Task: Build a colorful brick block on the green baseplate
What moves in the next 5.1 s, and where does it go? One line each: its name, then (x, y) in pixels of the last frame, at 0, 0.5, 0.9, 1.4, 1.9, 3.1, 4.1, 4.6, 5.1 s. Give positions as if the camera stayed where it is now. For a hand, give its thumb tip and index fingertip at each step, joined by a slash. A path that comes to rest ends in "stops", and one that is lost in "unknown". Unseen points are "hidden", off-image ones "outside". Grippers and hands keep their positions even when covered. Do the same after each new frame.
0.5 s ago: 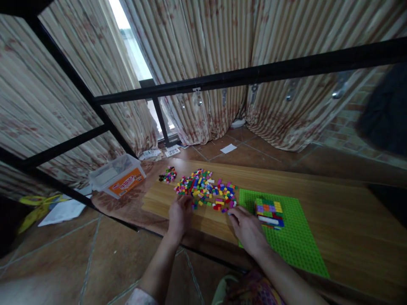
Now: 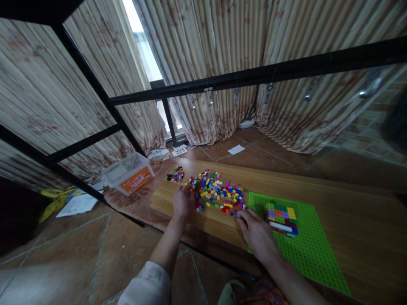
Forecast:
small light blue brick: (232, 213) (233, 213) (232, 213) (232, 213) (234, 210) (260, 215) hidden hidden hidden
left hand: (191, 192)/(193, 188) (200, 188)/(207, 180) (202, 195)/(210, 189) (204, 185)/(210, 179) (209, 189)/(212, 181) (228, 215)/(227, 217) (231, 218)/(230, 216) stops
right hand: (241, 218)/(235, 219) (240, 219)/(234, 219) (240, 219)/(234, 220) (240, 219)/(233, 219) (238, 215)/(233, 210) (265, 217)/(257, 215) (297, 223)/(293, 224) stops

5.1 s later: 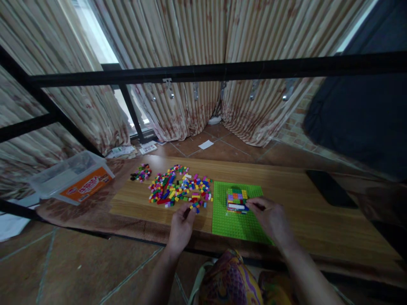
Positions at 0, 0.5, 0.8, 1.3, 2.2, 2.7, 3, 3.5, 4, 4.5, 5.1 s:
dark blue brick: hidden (211, 216) (211, 212) (208, 222) (193, 214) (198, 211) (199, 210) hidden hidden hidden hidden
small yellow brick: (191, 208) (205, 213) (207, 215) (202, 220) (190, 216) (199, 218) (200, 217) hidden hidden hidden hidden
left hand: (197, 208)/(197, 208) (211, 217)/(211, 210) (214, 219)/(216, 215) (212, 221)/(211, 222) (195, 214)/(194, 213) (200, 212)/(202, 211) (200, 212)/(202, 209) (195, 206)/(198, 201) (194, 204)/(197, 200) stops
right hand: (248, 202)/(246, 205) (218, 212)/(214, 207) (215, 215)/(213, 214) (207, 217)/(208, 221) (203, 210)/(197, 208) (200, 215)/(195, 210) (202, 211)/(198, 206) (244, 199)/(241, 197) (243, 199)/(238, 200) stops

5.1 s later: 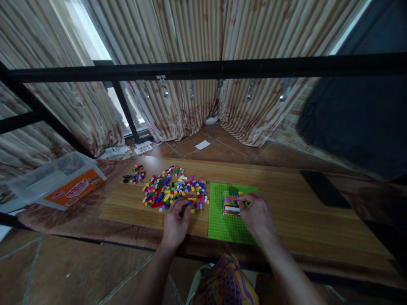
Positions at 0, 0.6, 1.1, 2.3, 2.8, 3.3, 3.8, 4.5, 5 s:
dark blue brick: hidden (194, 209) (203, 220) (203, 216) (239, 202) stops
left hand: (189, 206)/(191, 203) (197, 213)/(197, 211) (201, 218)/(203, 225) (199, 215)/(203, 227) (201, 216)/(205, 226) (204, 220)/(202, 230) (203, 220)/(203, 230) (203, 219)/(202, 228) (184, 207)/(190, 204)
right hand: (242, 201)/(237, 202) (230, 202)/(224, 202) (206, 225)/(196, 218) (209, 217)/(204, 220) (244, 203)/(241, 205) (242, 203)/(238, 204) (243, 196)/(243, 198) (238, 198)/(244, 200) (245, 193)/(245, 196)

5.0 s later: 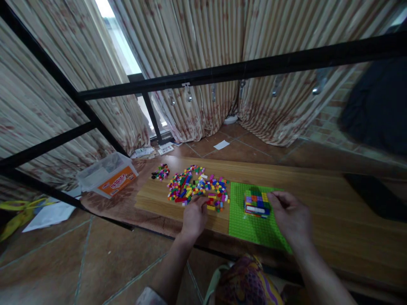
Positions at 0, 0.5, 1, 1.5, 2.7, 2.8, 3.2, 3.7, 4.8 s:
red brick: hidden hidden (223, 199) (236, 213) (254, 201) (254, 201) (253, 203) (253, 203) (248, 203)
left hand: (205, 204)/(210, 201) (208, 202)/(211, 204) (223, 202)/(223, 198) (235, 214)/(234, 200) (219, 214)/(223, 210) stops
right hand: (269, 194)/(269, 197) (267, 195)/(264, 196) (245, 205)/(238, 203) (240, 213)/(233, 213) (258, 199)/(254, 201) (258, 199)/(253, 202) (257, 199)/(253, 202) (257, 198)/(252, 202) (251, 201)/(248, 202)

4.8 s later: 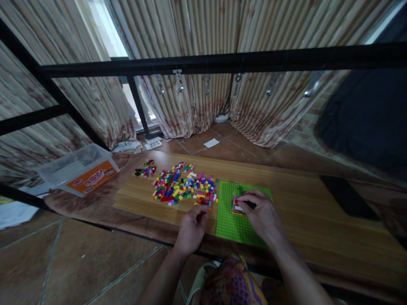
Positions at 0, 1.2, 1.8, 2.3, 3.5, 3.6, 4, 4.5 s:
dark red brick: hidden hidden hidden hidden (219, 199) (224, 202) (226, 203) (236, 199)
tiny yellow brick: hidden hidden hidden hidden (227, 200) (229, 201) (235, 203) (265, 193)
left hand: (207, 215)/(211, 211) (206, 213)/(208, 209) (202, 200)/(207, 196) (206, 194)/(206, 196) (220, 202)/(224, 200) (224, 204)/(229, 202) (225, 205)/(230, 205) (232, 201)/(236, 200)
right hand: (240, 201)/(237, 202) (257, 191)/(254, 191) (251, 195)/(248, 194) (253, 193)/(249, 193) (234, 201)/(233, 193) (231, 203)/(228, 196) (238, 201)/(232, 199) (267, 190)/(265, 189)

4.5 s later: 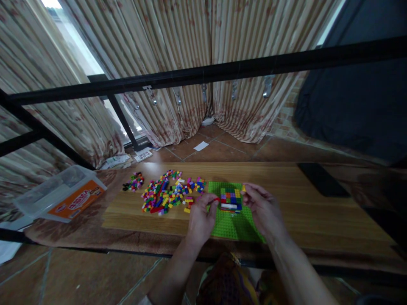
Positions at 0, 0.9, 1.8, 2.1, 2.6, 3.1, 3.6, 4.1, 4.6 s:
tiny yellow brick: (244, 190) (242, 191) (239, 190) (239, 191) (238, 191) (238, 191) (236, 193) (227, 197) (210, 210)
left hand: (217, 202)/(221, 201) (221, 203)/(226, 201) (221, 201)/(224, 200) (222, 195)/(223, 199) (224, 199)/(223, 199) (225, 199)/(222, 198) (224, 198)/(221, 197) (229, 199)/(230, 194) (211, 208)/(209, 208)
right hand: (245, 187)/(244, 186) (242, 187)/(241, 188) (240, 187)/(239, 187) (240, 187)/(238, 188) (240, 188)/(238, 188) (239, 188)/(238, 188) (237, 191)/(236, 189) (228, 197)/(225, 195) (215, 207)/(213, 207)

